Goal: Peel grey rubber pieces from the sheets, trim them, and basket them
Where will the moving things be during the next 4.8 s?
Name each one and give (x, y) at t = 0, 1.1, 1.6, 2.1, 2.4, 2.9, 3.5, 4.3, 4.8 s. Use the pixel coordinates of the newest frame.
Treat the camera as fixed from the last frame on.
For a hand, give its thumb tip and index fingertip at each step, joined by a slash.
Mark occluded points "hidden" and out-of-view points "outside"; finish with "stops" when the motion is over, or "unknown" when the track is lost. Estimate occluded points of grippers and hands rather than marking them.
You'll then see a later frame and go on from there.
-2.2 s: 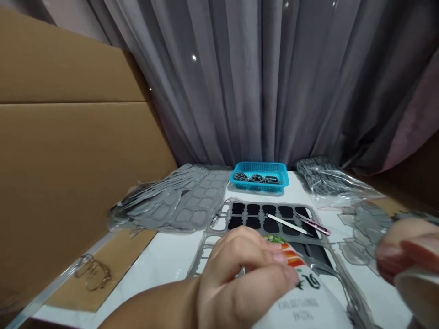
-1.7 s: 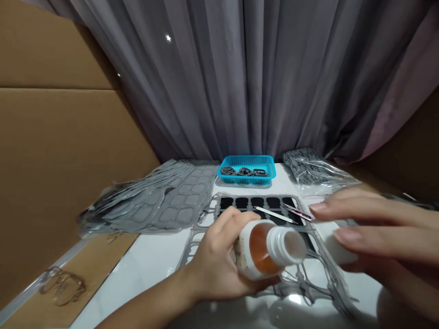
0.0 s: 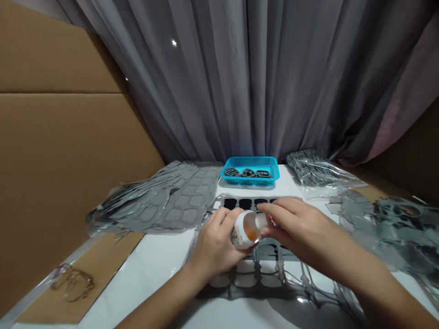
plastic drink bottle with white label: (245, 230) (50, 267) (72, 243) (125, 223) stops
white bottle cap: (263, 222) (80, 225) (56, 226) (89, 216) stops
metal tweezers: (283, 220) (283, 220) (283, 220) (276, 209) (321, 209) hidden hidden (320, 223) (328, 229)
pink thread snips: (291, 219) (291, 219) (291, 219) (293, 212) (294, 208) (298, 203) (285, 187) (276, 192) (276, 192)
grey rubber lattice sheet: (268, 251) (268, 251) (268, 251) (268, 251) (256, 245) (255, 244) (235, 236) (239, 231) (240, 232)
left hand: (249, 238)/(244, 213) (132, 232)/(117, 223) (113, 226)/(112, 218) unknown

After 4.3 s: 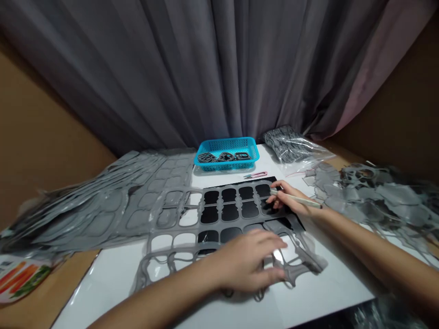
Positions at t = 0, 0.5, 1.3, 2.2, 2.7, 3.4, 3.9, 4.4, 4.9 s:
metal tweezers: (299, 200) (308, 203) (310, 205) (293, 189) (282, 210) (284, 214) (286, 214) (278, 194) (272, 191)
grey rubber lattice sheet: (223, 228) (224, 228) (224, 237) (224, 237) (224, 237) (224, 237) (224, 237) (225, 242) (235, 242)
left hand: (282, 275)/(289, 247) (276, 248)/(278, 217) (276, 249)/(278, 221) (267, 255)/(266, 218) unknown
right hand: (275, 191)/(269, 191) (288, 213)/(289, 214) (290, 213)/(291, 217) (272, 188)/(271, 189) (264, 220)/(264, 221) (268, 221)/(271, 223) (266, 224)/(268, 225) (258, 191)/(254, 186) (249, 191)/(248, 189)

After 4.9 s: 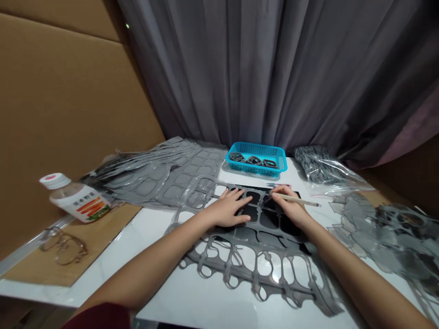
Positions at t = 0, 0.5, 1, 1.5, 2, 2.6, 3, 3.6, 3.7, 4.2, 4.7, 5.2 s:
metal tweezers: (296, 200) (276, 220) (285, 215) (280, 218) (309, 181) (382, 201) (307, 209) (293, 228) (294, 231) (294, 226) (295, 189) (269, 220)
grey rubber lattice sheet: (250, 235) (251, 239) (251, 239) (251, 239) (248, 240) (263, 241) (265, 240) (267, 243) (267, 243) (267, 243) (265, 243) (260, 244)
right hand: (272, 194)/(271, 192) (257, 224)/(257, 226) (265, 222)/(265, 224) (259, 224)/(259, 226) (293, 171)/(292, 168) (340, 184)/(340, 185) (280, 208)/(279, 205) (270, 234)/(271, 237) (273, 234)/(275, 239) (275, 235)/(278, 238) (278, 178)/(278, 173) (249, 223)/(248, 225)

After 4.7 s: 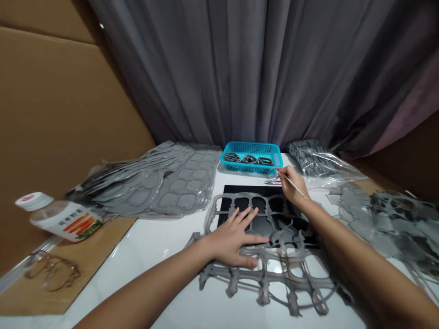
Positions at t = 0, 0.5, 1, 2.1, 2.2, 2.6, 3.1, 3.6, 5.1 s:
metal tweezers: (293, 185) (270, 219) (266, 225) (267, 224) (267, 229) (272, 192) (292, 225) (265, 217) (262, 199)
left hand: (256, 273)/(270, 240) (241, 238)/(237, 205) unknown
right hand: (275, 175)/(275, 170) (250, 225)/(249, 226) (248, 236)/(246, 237) (249, 237)/(250, 238) (247, 235)/(246, 237) (257, 176)/(254, 175) (274, 210)/(269, 208) (245, 222)/(244, 224) (247, 189)/(247, 182)

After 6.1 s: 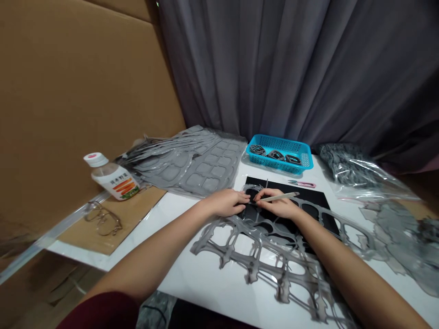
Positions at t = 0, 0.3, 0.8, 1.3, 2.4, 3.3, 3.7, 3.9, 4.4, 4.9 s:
metal tweezers: (278, 196) (276, 198) (273, 197) (279, 196) (314, 160) (289, 196) (295, 203) (294, 200) (325, 174) (320, 188)
left hand: (244, 208)/(253, 204) (244, 208)/(252, 205) (244, 207)/(251, 205) (245, 205)/(250, 204) (243, 207)/(251, 204) (259, 219)/(264, 203) (260, 218)/(264, 202) (262, 219)/(266, 203) (260, 217)/(264, 201) (263, 213)/(260, 202)
right hand: (257, 203)/(257, 202) (256, 203)/(256, 204) (256, 201)/(256, 203) (262, 202)/(261, 205) (291, 154)/(293, 149) (268, 200)/(267, 200) (275, 204)/(275, 207) (273, 202)/(273, 204) (302, 172)/(304, 166) (297, 187)/(295, 183)

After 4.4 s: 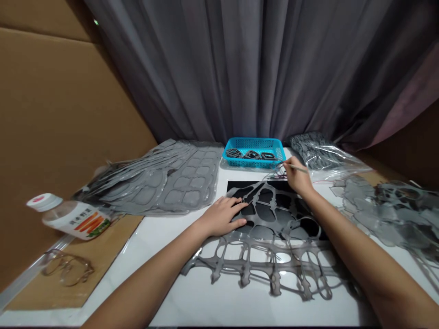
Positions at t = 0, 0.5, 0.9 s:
metal tweezers: (296, 167) (293, 181) (282, 191)
right hand: (277, 169)/(277, 163) (274, 184)/(272, 180) (264, 197)/(262, 200)

